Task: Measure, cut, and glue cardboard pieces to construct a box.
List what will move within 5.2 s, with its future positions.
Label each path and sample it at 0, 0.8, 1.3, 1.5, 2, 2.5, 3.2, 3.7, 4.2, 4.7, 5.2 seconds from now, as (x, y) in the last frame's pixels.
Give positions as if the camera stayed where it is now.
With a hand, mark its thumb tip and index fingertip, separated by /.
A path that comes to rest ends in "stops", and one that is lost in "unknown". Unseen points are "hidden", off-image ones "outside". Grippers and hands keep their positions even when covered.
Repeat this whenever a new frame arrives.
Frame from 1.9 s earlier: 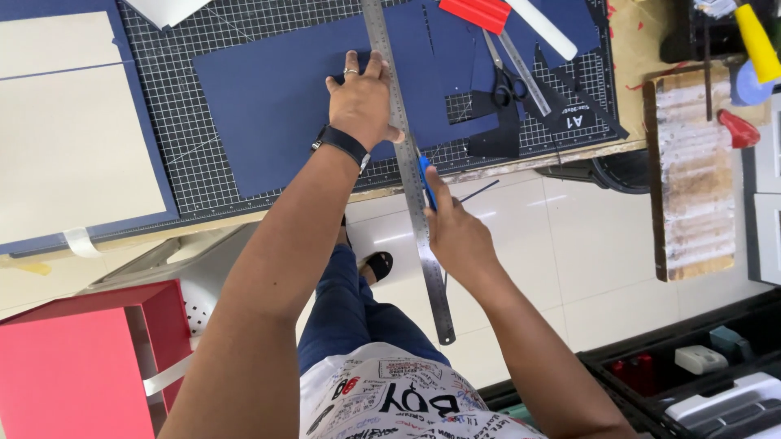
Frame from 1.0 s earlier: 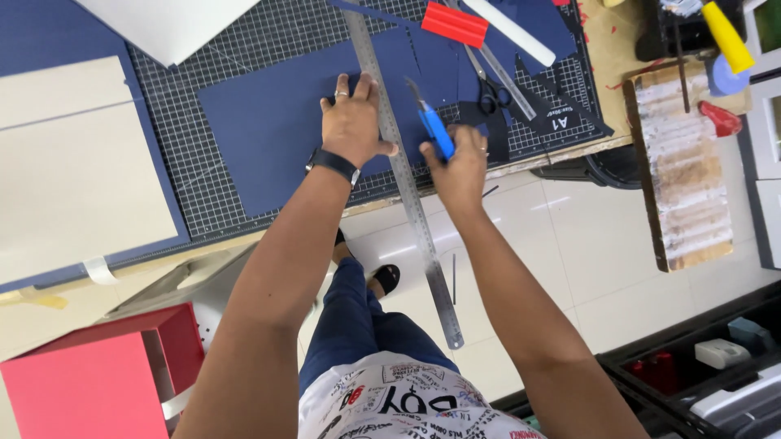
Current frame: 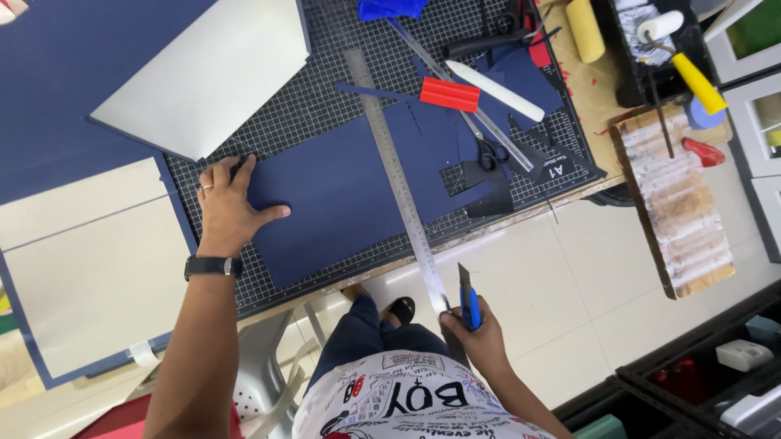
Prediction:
navy blue paper sheet: (327, 202) (331, 201) (319, 179) (337, 175) (362, 186) (324, 185) (360, 117) (351, 140) (363, 146) (332, 194) (343, 205)
long steel ruler: (408, 210) (428, 102) (430, 129) stops
blue utility knife: (470, 304) (506, 130) (531, 90) (507, 104) (514, 112) stops
navy box with white interior: (171, 55) (171, 55) (171, 55) (171, 55) (171, 55) (171, 55) (171, 55) (171, 55) (208, 54) (247, 93) (270, 100)
left hand: (288, 212)/(253, 160) (276, 211)/(257, 187) (263, 210)/(246, 188) (286, 209)/(270, 183) (295, 217)/(276, 186) (253, 197)/(225, 163) (250, 214)/(264, 195) (255, 209)/(241, 194) (154, 121)/(81, 95) (194, 199)/(135, 164) (224, 213)/(181, 192)
right hand: (438, 320)/(457, 315) (491, 141)/(501, 152) (525, 128)/(536, 79) (492, 121)/(499, 92) (414, 124)/(415, 121) (375, 110)/(382, 43) (428, 149)/(430, 143) (407, 186)/(409, 173) (388, 205)/(404, 193) (352, 248)/(357, 247) (367, 263)/(370, 244)

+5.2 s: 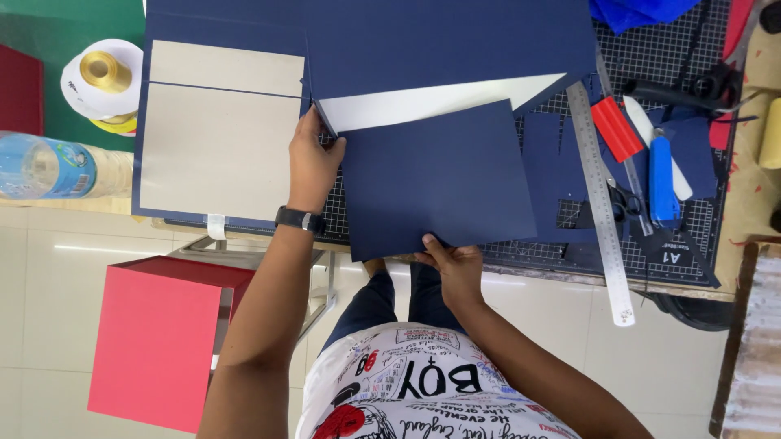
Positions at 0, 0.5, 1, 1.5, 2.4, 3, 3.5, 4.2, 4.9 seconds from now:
left hand: (341, 140)/(315, 102) (343, 142)/(325, 117) (340, 143)/(326, 121) (337, 143)/(330, 137) (337, 143)/(331, 142) (337, 141)/(333, 145) (346, 144)/(329, 128) (344, 145)/(331, 132) (339, 142)/(334, 143)
right hand: (429, 247)/(439, 231) (426, 243)/(431, 234) (429, 244)/(434, 233) (474, 237)/(488, 237) (494, 145)/(500, 123) (490, 151)/(496, 128) stops

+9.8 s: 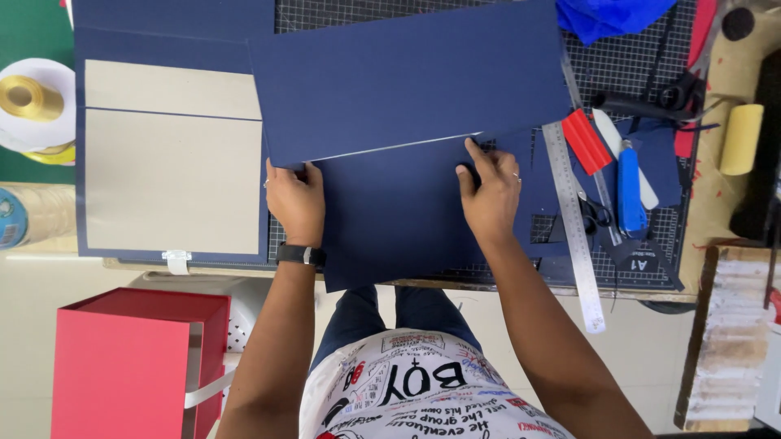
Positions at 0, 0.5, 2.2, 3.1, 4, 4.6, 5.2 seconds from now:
navy blue paper sheet: (398, 213) (409, 218) (409, 218) (399, 185) stops
long steel ruler: (561, 171) (561, 171) (523, 157) (447, 135) (454, 147) stops
navy box with white interior: (411, 83) (391, 59) (232, 1) stops
left hand: (299, 169)/(298, 167) (282, 101)/(264, 91) unknown
right hand: (464, 168)/(469, 141) (481, 185)/(488, 166) (509, 288)/(527, 267) (448, 304)/(472, 280) (448, 306)/(474, 276) (450, 307)/(475, 277) (453, 309)/(476, 279)

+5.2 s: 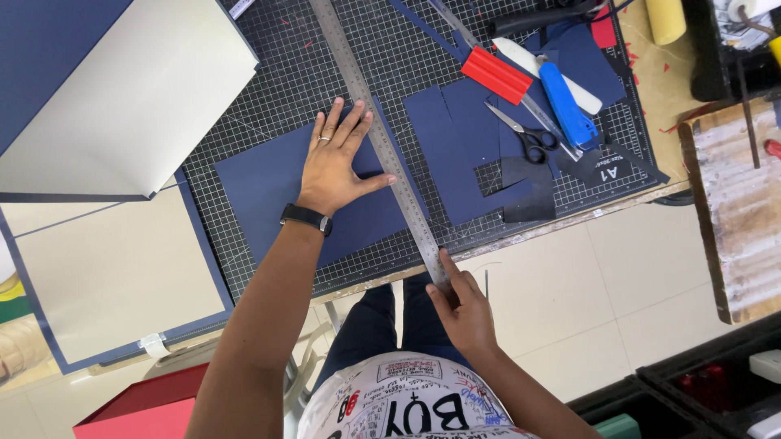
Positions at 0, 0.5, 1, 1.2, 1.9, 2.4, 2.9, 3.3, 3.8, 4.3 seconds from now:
blue utility knife: (565, 104) (565, 104) (565, 104) (565, 104) (565, 104) (565, 104) (565, 104) (555, 90) (507, 133) (464, 146)
right hand: (433, 291)/(444, 254) (433, 291)/(445, 253) (432, 291)/(444, 253) (433, 290)/(445, 254) (435, 290)/(445, 252) (434, 290)/(443, 252) (467, 244)/(491, 213) (555, 108)/(581, 75) (514, 143)/(510, 125) (464, 166)/(474, 138)

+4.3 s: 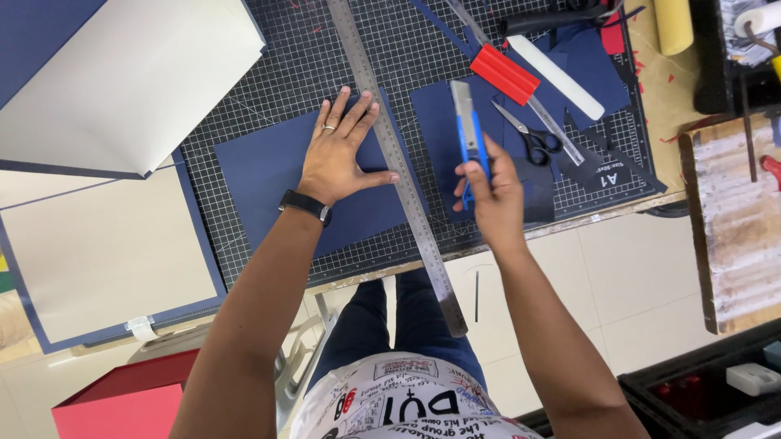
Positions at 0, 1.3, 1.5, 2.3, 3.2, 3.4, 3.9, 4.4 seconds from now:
navy blue paper sheet: (320, 178) (313, 184) (313, 185) (313, 184) (315, 184) (316, 184) (302, 180) (337, 205)
long steel ruler: (387, 137) (373, 162) (372, 163) (379, 167) (384, 121) stops
blue utility knife: (471, 144) (396, 124) (401, 137) (453, 276) (596, 87) (584, 89) stops
left hand: (401, 180)/(379, 107) (402, 178)/(379, 103) (402, 180)/(379, 103) (402, 183)/(382, 103) (272, 195)/(229, 134) (265, 188)/(228, 143) (213, 196)/(201, 192) (165, 191)/(118, 189)
right hand: (469, 164)/(480, 137) (397, 159)/(399, 118) (403, 172)/(405, 132) (458, 309)/(459, 270) (543, 131)/(616, 84) (445, 292)/(465, 238) (468, 235)/(488, 193) (376, 229)/(396, 215)

